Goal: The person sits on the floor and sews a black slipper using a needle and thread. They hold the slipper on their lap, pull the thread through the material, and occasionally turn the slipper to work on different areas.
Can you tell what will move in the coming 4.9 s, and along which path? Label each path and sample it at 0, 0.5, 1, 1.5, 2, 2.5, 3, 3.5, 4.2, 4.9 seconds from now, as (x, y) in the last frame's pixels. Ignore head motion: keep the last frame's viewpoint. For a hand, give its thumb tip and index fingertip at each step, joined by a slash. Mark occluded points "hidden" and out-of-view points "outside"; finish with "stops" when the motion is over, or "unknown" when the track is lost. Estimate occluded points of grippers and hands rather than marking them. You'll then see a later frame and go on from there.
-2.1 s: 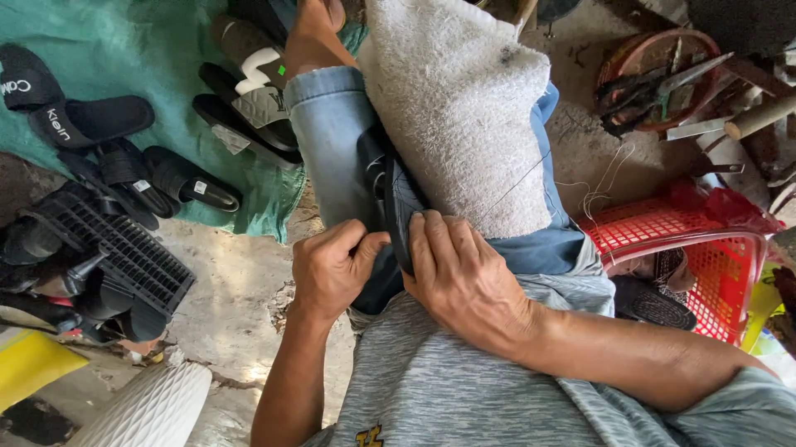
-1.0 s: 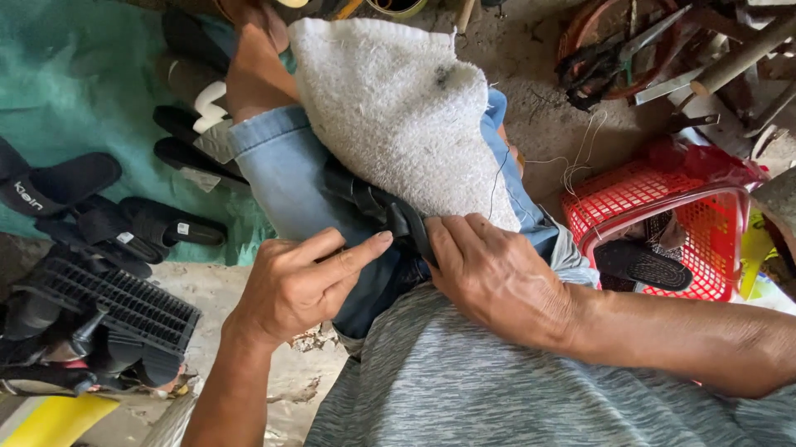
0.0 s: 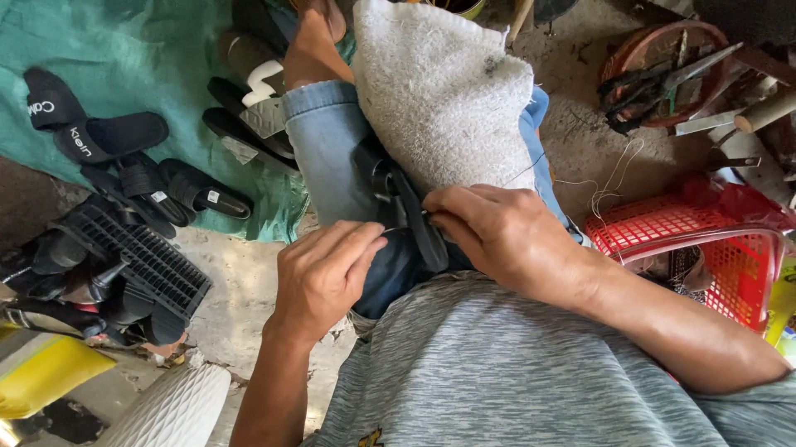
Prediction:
black slipper: (403, 205) (401, 204) (397, 208) (383, 223) (383, 223) (383, 223) (401, 212) (424, 190) (425, 186) (424, 184)
sewing awl needle: (386, 231) (387, 237) (361, 255) (363, 257) (366, 259) (369, 260) (386, 316) (438, 265) (449, 259) (454, 245)
black sewing thread: (522, 171) (524, 176) (510, 183) (517, 182) (480, 225) (425, 224) (441, 240) (471, 202) (496, 184) (517, 169)
left hand: (384, 236)/(380, 229) (380, 245)/(383, 236) (388, 249)/(345, 275) (312, 309)/(316, 329) (340, 290)/(356, 299) (389, 255)/(393, 246) (417, 293)/(420, 297) (441, 254)/(464, 239) (461, 226)/(466, 218) (465, 217)/(470, 213)
right hand: (437, 220)/(428, 208) (451, 235)/(432, 181) (429, 237)/(408, 191) (448, 252)/(427, 238) (559, 281)/(539, 296) (423, 291)/(416, 207) (453, 252)/(444, 199) (488, 244)/(495, 206) (492, 251)/(500, 203) (614, 144)/(622, 143)

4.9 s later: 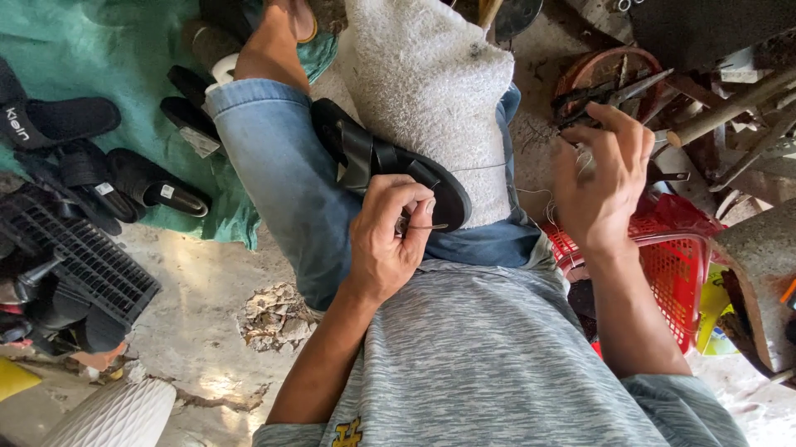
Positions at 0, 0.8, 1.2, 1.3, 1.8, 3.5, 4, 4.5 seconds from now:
black slipper: (388, 161) (375, 160) (377, 157) (379, 157) (364, 229) (684, 107) (477, 213) (565, 216)
sewing awl needle: (417, 226) (405, 222) (420, 215) (420, 213) (374, 278) (172, 290) (255, 214) (290, 181)
black sewing thread: (479, 169) hidden hidden hidden (415, 236) hidden hidden hidden
left hand: (427, 199)/(432, 194) (421, 194)/(420, 193) (430, 184)/(429, 182) (433, 181)/(429, 179) (389, 250)/(378, 219) (197, 296)/(209, 260) (298, 201)/(306, 195) (307, 171)/(301, 187)
right hand: (563, 137)/(570, 137) (451, 233)/(443, 170) (447, 220)/(443, 183) (449, 218)/(446, 182) (466, 231)/(447, 240) (709, 224)/(751, 192) (435, 221)/(449, 206) (484, 179)/(495, 172)

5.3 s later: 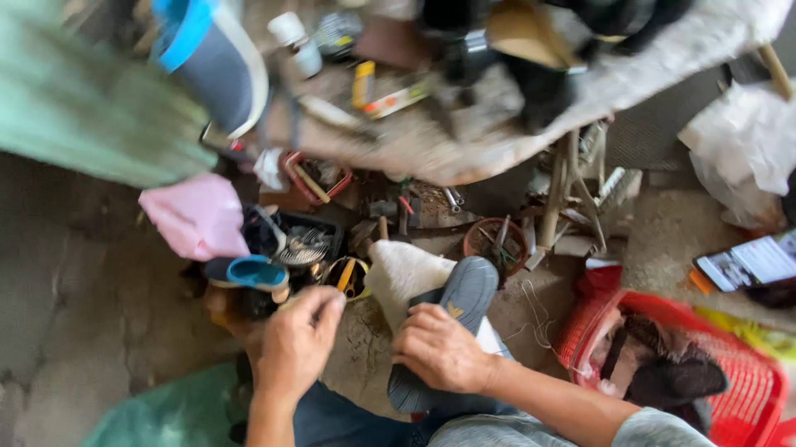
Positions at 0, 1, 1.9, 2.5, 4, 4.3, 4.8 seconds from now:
black slipper: (448, 323) (468, 310) (385, 349) (350, 371) (367, 363) stops
orange-topped lighter: (396, 102) (239, 124) outside (362, 431) (336, 406) stops
left hand: (338, 302)/(341, 301) (233, 168)/(245, 164) outside outside/(359, 424) (318, 378)/(346, 408) (317, 384)/(347, 410) (321, 386)/(355, 395)
right hand: (392, 357)/(397, 353) (422, 333)/(421, 334) (357, 329)/(364, 328) (329, 382)/(331, 378) (339, 412)/(335, 404) (340, 413)/(337, 407) (346, 414)/(343, 409)

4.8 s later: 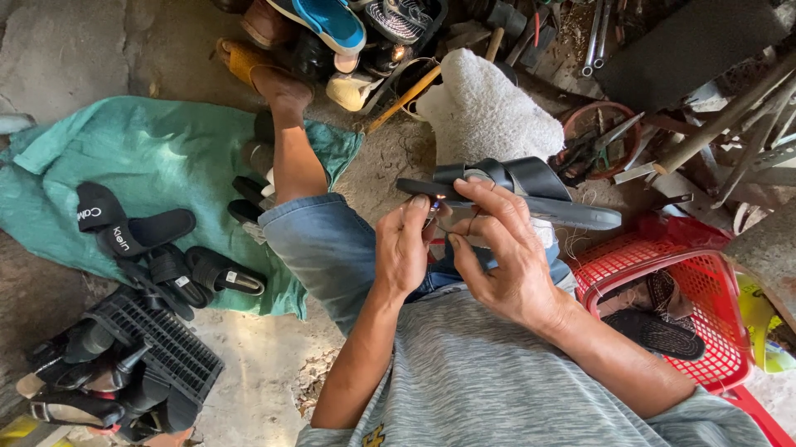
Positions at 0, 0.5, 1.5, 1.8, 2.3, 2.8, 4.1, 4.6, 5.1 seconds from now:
black slipper: (510, 199) (498, 182) (333, 180) (318, 173) (314, 176) (310, 194) (287, 171) (393, 228) (374, 241)
sewing awl needle: hidden hidden (205, 366) (177, 392) (176, 395) (192, 398) outside hidden hidden
orange-topped lighter: (430, 217) (372, 233) (217, 337) (196, 361) (194, 364) (204, 373) (164, 415) (251, 383) (221, 405)
left hand: (426, 191)/(450, 218) (409, 220)/(405, 228) (254, 319)/(233, 311) (230, 331)/(241, 357) (226, 334)/(232, 348) (242, 343)/(257, 333) (209, 376)/(221, 377) (290, 332)/(248, 333) (249, 351)/(218, 345)
right hand: (453, 235)/(455, 230) (521, 207)/(509, 207) (383, 217)/(389, 210) (380, 213)/(390, 196) (383, 218)/(386, 194) (371, 243)/(374, 211) (347, 290)/(345, 193) (467, 279)/(377, 274) (421, 270)/(392, 287)

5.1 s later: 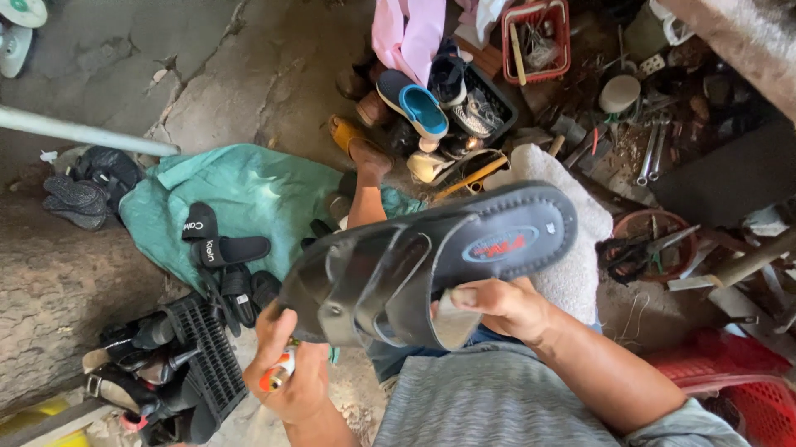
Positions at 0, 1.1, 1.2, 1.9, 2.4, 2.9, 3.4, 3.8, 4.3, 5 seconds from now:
black slipper: (429, 267) (415, 237) (415, 238) (439, 243) (534, 217) (535, 237) (624, 233) (570, 226) (572, 272) (627, 301)
sewing awl needle: hidden (249, 403) (245, 406) hidden hidden hidden hidden (375, 296) (394, 295) (430, 330)
orange-topped lighter: (279, 371) (268, 367) (269, 365) (287, 358) (358, 278) (583, 128) hidden hidden hidden hidden
left hand: (309, 334)/(291, 320) (299, 331)/(274, 311) (299, 331)/(276, 312) (321, 324)/(309, 309) (385, 268)/(375, 244) (620, 139)/(608, 134) unknown
right hand: (465, 299)/(436, 312) (472, 279)/(439, 276) (471, 282)/(436, 272) (479, 255)/(454, 241) (544, 221)/(542, 207) (533, 237)/(530, 237) (592, 235)/(610, 206) (595, 231)/(598, 228) (599, 286)/(588, 247) (666, 318)/(668, 303)

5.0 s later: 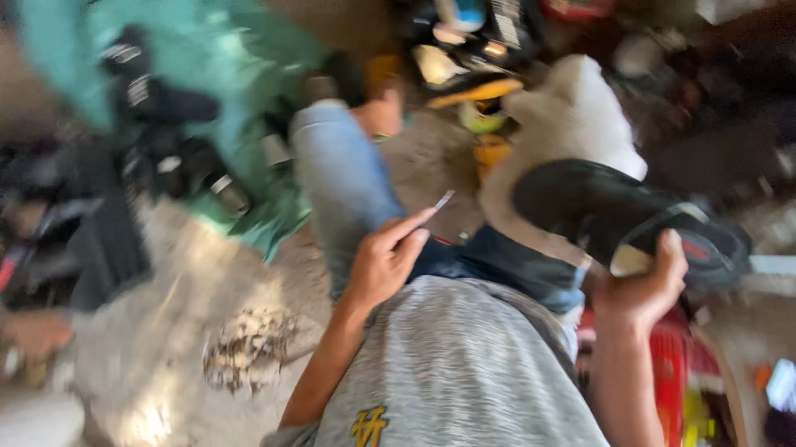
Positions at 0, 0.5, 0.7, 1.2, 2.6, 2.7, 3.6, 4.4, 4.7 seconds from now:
black slipper: (628, 223) (599, 231) (593, 237) (588, 241) (509, 237) (511, 234) (537, 217) (562, 206) (558, 209)
sewing awl needle: (435, 207) (540, 186) (565, 178) (578, 167) hidden hidden hidden hidden hidden
left hand: (422, 235)/(430, 212) (506, 207)/(525, 188) (530, 198)/(556, 178) (551, 188)/(571, 169) (482, 177)/(499, 175) (481, 176)/(499, 174) (497, 171)/(520, 167) (508, 163)/(535, 161) (507, 165)/(536, 159)
right hand: (666, 239)/(666, 230) (655, 236)/(634, 220) (650, 239)/(633, 223) (642, 246)/(628, 232) (499, 315)/(532, 200) (503, 310)/(534, 200) (540, 266)/(544, 193) (576, 235)/(553, 191) (571, 236)/(547, 191)

